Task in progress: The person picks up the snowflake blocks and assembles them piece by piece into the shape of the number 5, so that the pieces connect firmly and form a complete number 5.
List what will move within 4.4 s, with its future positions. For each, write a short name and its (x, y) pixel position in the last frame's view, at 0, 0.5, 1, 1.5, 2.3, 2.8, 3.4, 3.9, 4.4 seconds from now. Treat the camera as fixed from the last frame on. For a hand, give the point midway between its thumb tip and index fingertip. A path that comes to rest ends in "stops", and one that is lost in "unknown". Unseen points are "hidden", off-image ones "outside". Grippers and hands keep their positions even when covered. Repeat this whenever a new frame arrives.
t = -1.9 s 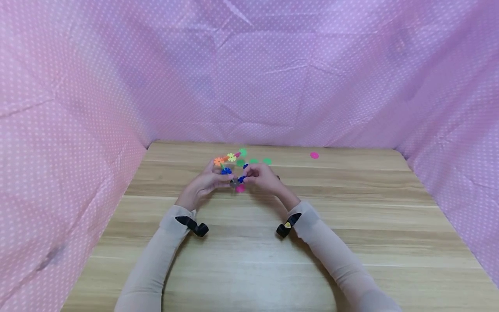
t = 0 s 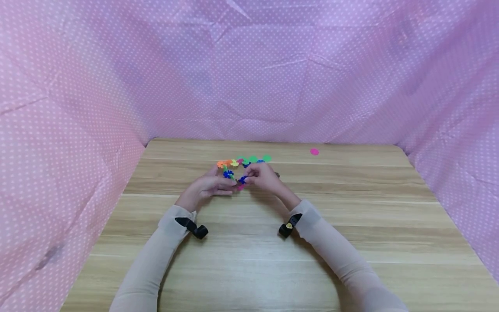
multicolored snowflake block assembly: (228, 174) (230, 174) (229, 170) (223, 167) (213, 163) (215, 163) (225, 165) (234, 160) (238, 152)
dark blue snowflake block: (242, 180) (243, 179) (242, 177) (237, 175) (228, 170) (230, 171) (239, 176) (247, 171) (249, 164)
pink snowflake block: (240, 186) (240, 186) (240, 186) (240, 186) (240, 186) (243, 186) (253, 171) (257, 163) (259, 160)
left hand: (228, 174) (228, 173) (227, 168) (218, 165) (212, 160) (215, 160) (225, 161) (230, 153) (236, 145)
right hand: (243, 180) (243, 180) (242, 178) (243, 175) (235, 187) (240, 190) (251, 171) (256, 162) (258, 159)

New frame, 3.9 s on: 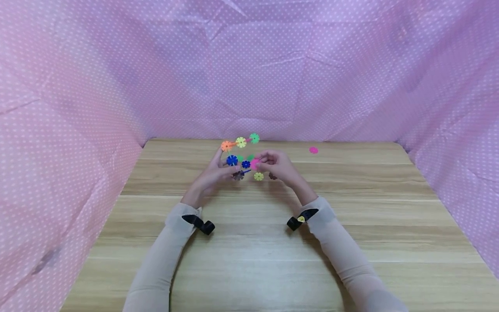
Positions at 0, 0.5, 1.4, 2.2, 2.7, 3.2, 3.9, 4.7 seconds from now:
multicolored snowflake block assembly: (232, 160) (236, 153) (236, 151) (232, 148) (232, 148) (233, 148) stops
left hand: (228, 154) (234, 146) (234, 145) (234, 148) stops

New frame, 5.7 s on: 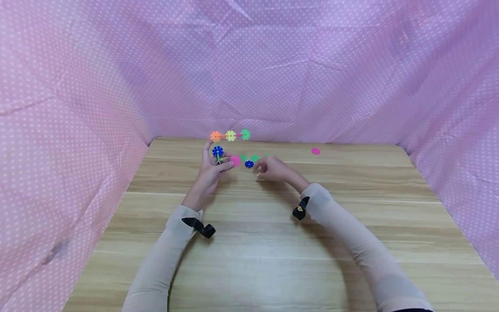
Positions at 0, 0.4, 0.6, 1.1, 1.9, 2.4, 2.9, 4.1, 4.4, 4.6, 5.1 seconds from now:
multicolored snowflake block assembly: (218, 152) (218, 150) (219, 149) (223, 146) (224, 148) (225, 147) (226, 148) (226, 146) (226, 146) (224, 146) (218, 148)
pink snowflake block: (235, 161) (236, 159) (237, 158) (239, 155) (241, 154) (242, 154) (243, 156) (243, 154) (244, 155) (242, 155) (236, 156)
yellow snowflake block: (260, 177) (260, 175) (260, 174) (261, 174) (254, 159) (249, 158) (249, 160) (248, 158) (250, 158) (249, 157) (244, 159)
left hand: (219, 150) (219, 147) (220, 146) (225, 144) (227, 144) (228, 144) (230, 145) (232, 143) (230, 142) (229, 142) (221, 144)
right hand: (254, 174) (256, 176) (257, 176) (258, 175) (254, 160) (250, 161) (249, 162) (249, 160) (248, 160) (248, 159) (263, 155)

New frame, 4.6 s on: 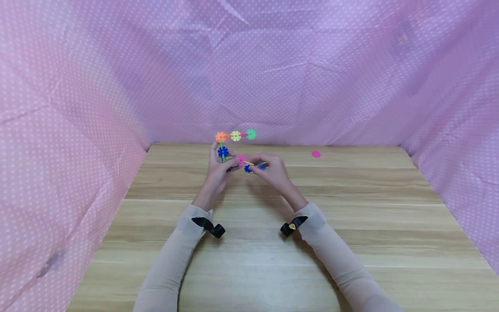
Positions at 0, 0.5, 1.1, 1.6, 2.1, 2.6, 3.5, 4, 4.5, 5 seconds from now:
brown snowflake block: hidden (276, 179) (276, 179) (277, 180) (277, 180) (273, 179) (259, 164) (263, 158) stops
right hand: (248, 164) (263, 160) (273, 178) (275, 181) (275, 181) (272, 179) (257, 162) (262, 157) stops

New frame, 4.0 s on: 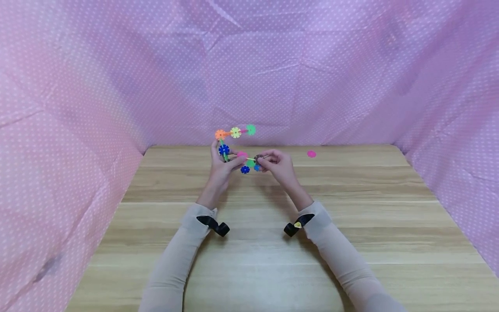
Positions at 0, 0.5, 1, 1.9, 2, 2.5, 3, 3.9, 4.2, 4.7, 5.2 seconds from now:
multicolored snowflake block assembly: (224, 150) (224, 151) (222, 150) (223, 150) (224, 149) (223, 150) (218, 156) (225, 189) (224, 192) stops
pink snowflake block: (242, 156) (242, 156) (240, 155) (240, 155) (240, 155) (240, 155) (237, 161) (241, 183) stops
yellow snowflake block: (250, 159) (250, 159) (249, 158) (249, 158) (249, 158) (250, 158) (245, 163) (249, 180) (249, 180) (246, 178) (246, 176)
brown snowflake block: (258, 159) (257, 159) (257, 159) (256, 159) (256, 159) (257, 158) (252, 164) (255, 176) (255, 176) (253, 174) (251, 170)
left hand: (229, 146) (230, 147) (228, 146) (230, 146) (230, 146) (229, 146) (222, 150) (219, 186) (215, 185) (233, 168) (247, 168)
right hand: (257, 158) (257, 159) (256, 159) (255, 159) (255, 160) (255, 159) (251, 164) (252, 177) (252, 176) (248, 172) (250, 166)

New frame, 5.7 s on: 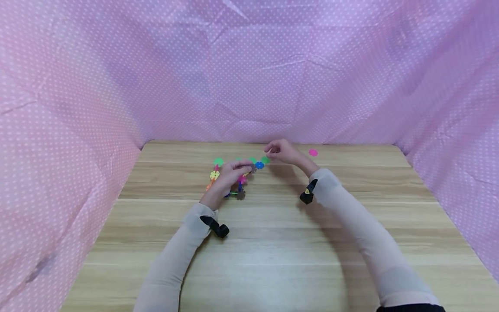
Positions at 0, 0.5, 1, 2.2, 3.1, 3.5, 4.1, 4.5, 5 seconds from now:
green snowflake block: (265, 159) (265, 159) (265, 159) (257, 166) (255, 169) stops
right hand: (265, 154) (263, 160) (264, 161) (258, 167) (255, 170) (254, 170) stops

